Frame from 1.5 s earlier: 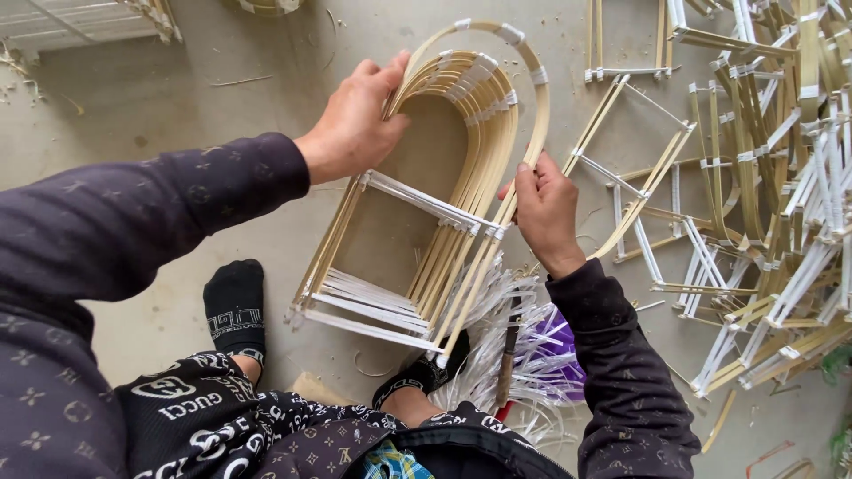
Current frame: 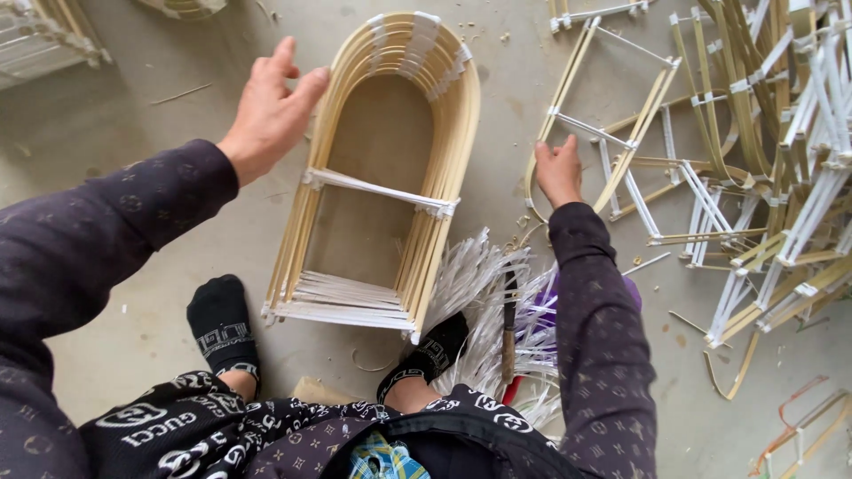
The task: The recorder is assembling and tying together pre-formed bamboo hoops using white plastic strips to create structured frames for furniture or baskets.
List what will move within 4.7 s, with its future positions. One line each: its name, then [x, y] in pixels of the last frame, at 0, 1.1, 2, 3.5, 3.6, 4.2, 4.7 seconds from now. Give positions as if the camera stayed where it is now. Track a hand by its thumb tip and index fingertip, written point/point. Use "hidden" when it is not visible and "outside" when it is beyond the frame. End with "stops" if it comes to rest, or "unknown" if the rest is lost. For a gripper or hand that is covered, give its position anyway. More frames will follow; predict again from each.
arched bamboo frame with white crossbars: [599, 130] [629, 15] [387, 188] [382, 181] [382, 182] [387, 178] hidden
left hand: [325, 79]/[291, 40] [257, 24]/[251, 11] [350, 90]/[362, 67] [328, 100]/[338, 65] [327, 99]/[335, 65] [339, 103]/[337, 52] [295, 85]/[305, 93]
right hand: [540, 145]/[571, 133] [575, 162]/[569, 132] [502, 119]/[495, 113] [479, 101]/[474, 105] [480, 103]/[474, 105] [485, 110]/[473, 105] [463, 167]/[450, 160]

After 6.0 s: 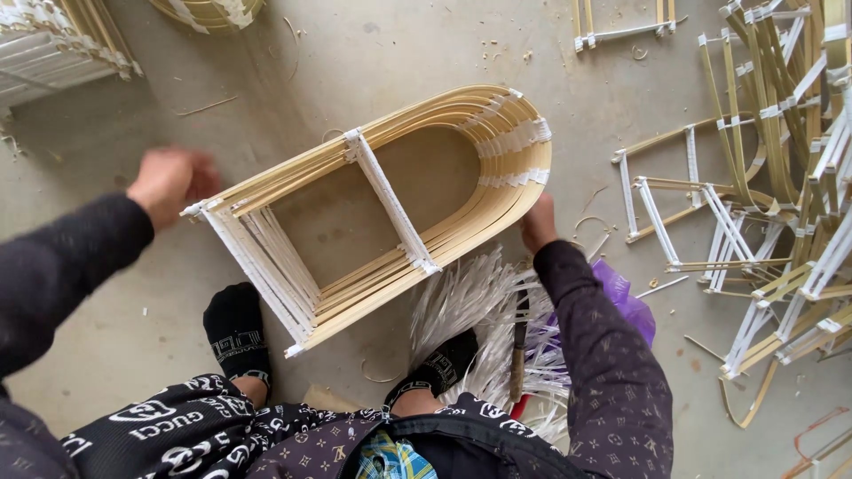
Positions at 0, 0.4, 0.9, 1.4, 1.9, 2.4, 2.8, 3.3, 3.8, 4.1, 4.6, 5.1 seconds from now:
stack of arched bamboo frames: [379, 206] [372, 205] [347, 185] [294, 178] [282, 153] [285, 156] [295, 156] [307, 163] [256, 152] [303, 177] [315, 197] [305, 189]
left hand: [203, 158]/[213, 164] [256, 229]/[264, 234] [222, 132]/[235, 146] [145, 165]/[148, 173] [121, 226]/[102, 225] [147, 232]/[152, 223] [132, 245]/[140, 238] [146, 242]/[162, 226] [115, 169]/[120, 177] [142, 144]/[154, 154] [185, 179]/[194, 191] [193, 185]/[195, 203]
right hand: [517, 187]/[508, 183] [512, 162]/[499, 158] [488, 228]/[484, 214] [462, 268]/[460, 249] [445, 259]/[447, 236] [453, 244]/[446, 237] [468, 252]/[483, 239] [478, 253]/[483, 245] [529, 252]/[517, 238] [485, 241]/[466, 225] [497, 230]/[486, 217] [620, 255]/[602, 242]

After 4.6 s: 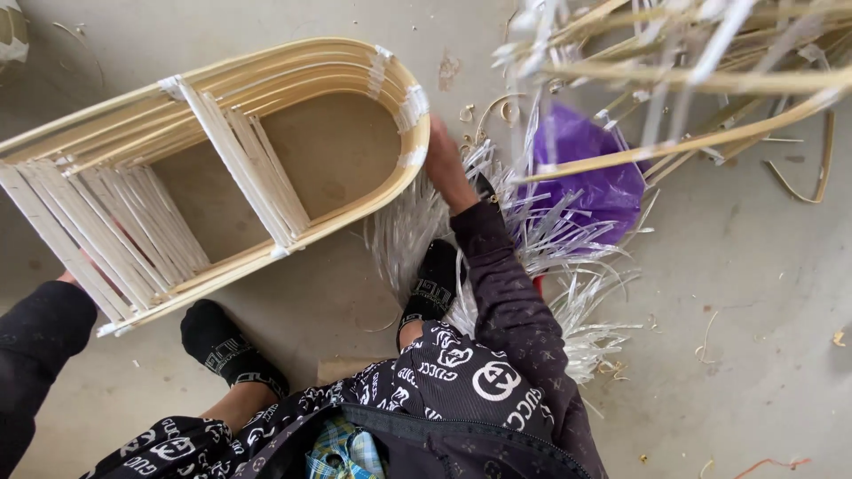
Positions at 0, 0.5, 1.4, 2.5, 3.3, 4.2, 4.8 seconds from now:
stack of arched bamboo frames: [233, 180] [239, 174] [246, 166] [250, 149] stops
white plastic tying strip: hidden hidden hidden hidden hidden [454, 284] [479, 299]
left hand: [116, 220]/[139, 227] [121, 223]/[142, 237] [101, 229]/[129, 236] outside [141, 247]/[148, 184] [455, 334]/[472, 248] [432, 318]/[458, 293]
right hand: [431, 116]/[420, 108] [577, 67]/[555, 62] [748, 160]/[748, 154] outside outside [461, 317]/[464, 305] [480, 317]/[480, 305]

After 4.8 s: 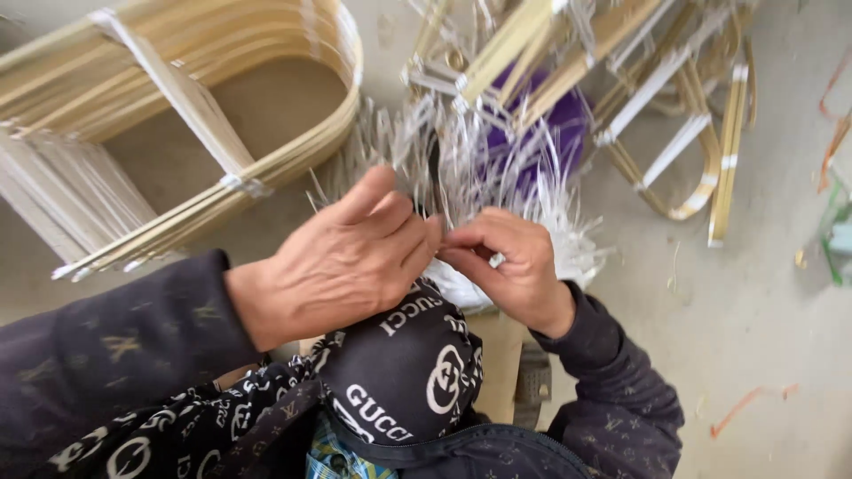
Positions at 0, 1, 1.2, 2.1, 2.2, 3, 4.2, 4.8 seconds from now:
white plastic tying strip: [442, 233] [147, 178] [46, 174] outside hidden hidden hidden [33, 213]
left hand: [398, 257]/[421, 228] [83, 177]/[124, 160] outside/[27, 177] [157, 187]/[165, 177] [167, 187]/[175, 176] [197, 188]/[205, 180] [181, 192]/[181, 187] [47, 232]/[51, 224]
right hand: [446, 252]/[444, 239] [496, 113]/[501, 40] [78, 196]/[81, 126] [108, 106]/[122, 108] [157, 112]/[166, 115] [188, 118]/[190, 107] [189, 155]/[207, 150] [14, 175]/[8, 176]

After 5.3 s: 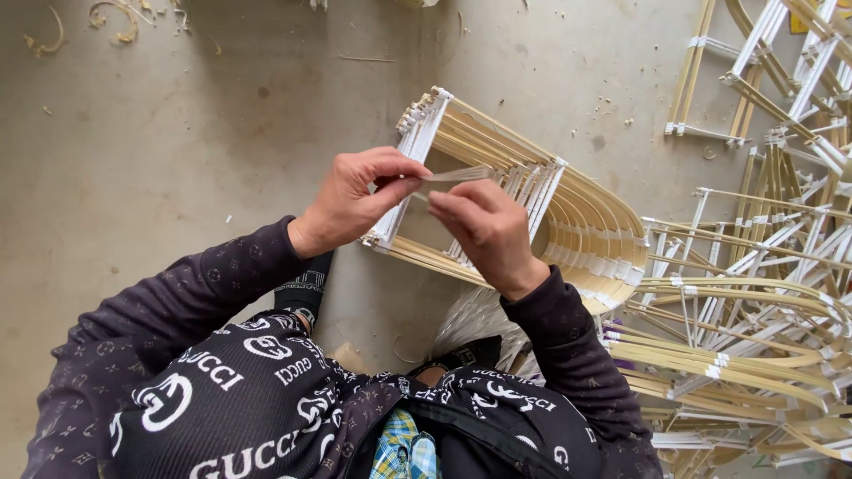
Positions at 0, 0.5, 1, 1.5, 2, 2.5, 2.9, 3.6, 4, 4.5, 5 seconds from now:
white plastic tying strip: [439, 178] [446, 188] [473, 202] [471, 204] [448, 198] [421, 191] [421, 195] [407, 176] [411, 175] [421, 190] [377, 229]
left hand: [413, 182]/[422, 173] [436, 199]/[437, 192] [434, 216]/[452, 210] [417, 216]/[437, 205] [370, 184]/[383, 201] [354, 150]/[357, 169] [350, 142]/[358, 169] [352, 125]/[347, 149] [357, 114]/[352, 135] [422, 176]/[428, 189] [402, 210]/[409, 162]
right hand: [431, 212]/[434, 195] [446, 186]/[441, 167] [429, 203]/[435, 200] [453, 193]/[441, 200] [459, 184]/[448, 198] [476, 164]/[475, 187] [475, 166]/[473, 188] [473, 151]/[473, 175] [481, 140]/[477, 163] [443, 191]/[430, 182] [415, 197]/[409, 185]

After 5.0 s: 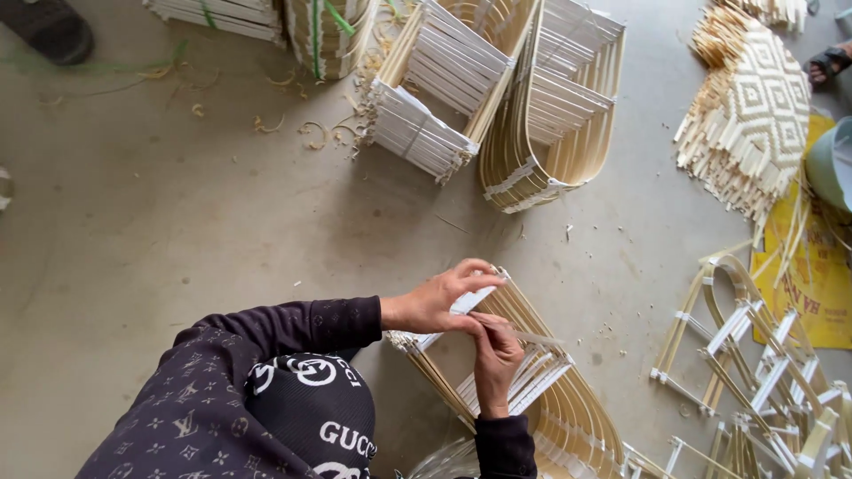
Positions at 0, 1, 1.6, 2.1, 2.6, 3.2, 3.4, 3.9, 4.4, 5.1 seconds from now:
stack of arched bamboo frames: [513, 379] [513, 379] [513, 379] [513, 379] [513, 379] [511, 366] [484, 339] [512, 332] [527, 340] [516, 330]
white plastic tying strip: [482, 321] [487, 311] [486, 303] [478, 307] [495, 300] [554, 324] stops
left hand: [477, 324]/[496, 296] [464, 320]/[465, 318] [464, 312]/[465, 305] [461, 314]/[457, 304] [453, 310]/[448, 304] [460, 303]/[479, 283] [444, 273]/[458, 257] [507, 369]/[517, 332] [511, 445]/[514, 424] [488, 423]/[502, 414]
right hand: [476, 324]/[474, 315] [480, 324]/[479, 322] [474, 322]/[465, 315] [475, 320]/[473, 310] [489, 305]/[493, 308] [573, 379]/[578, 368] outside [484, 433]/[547, 412] [479, 408]/[554, 392] [477, 406]/[550, 394]

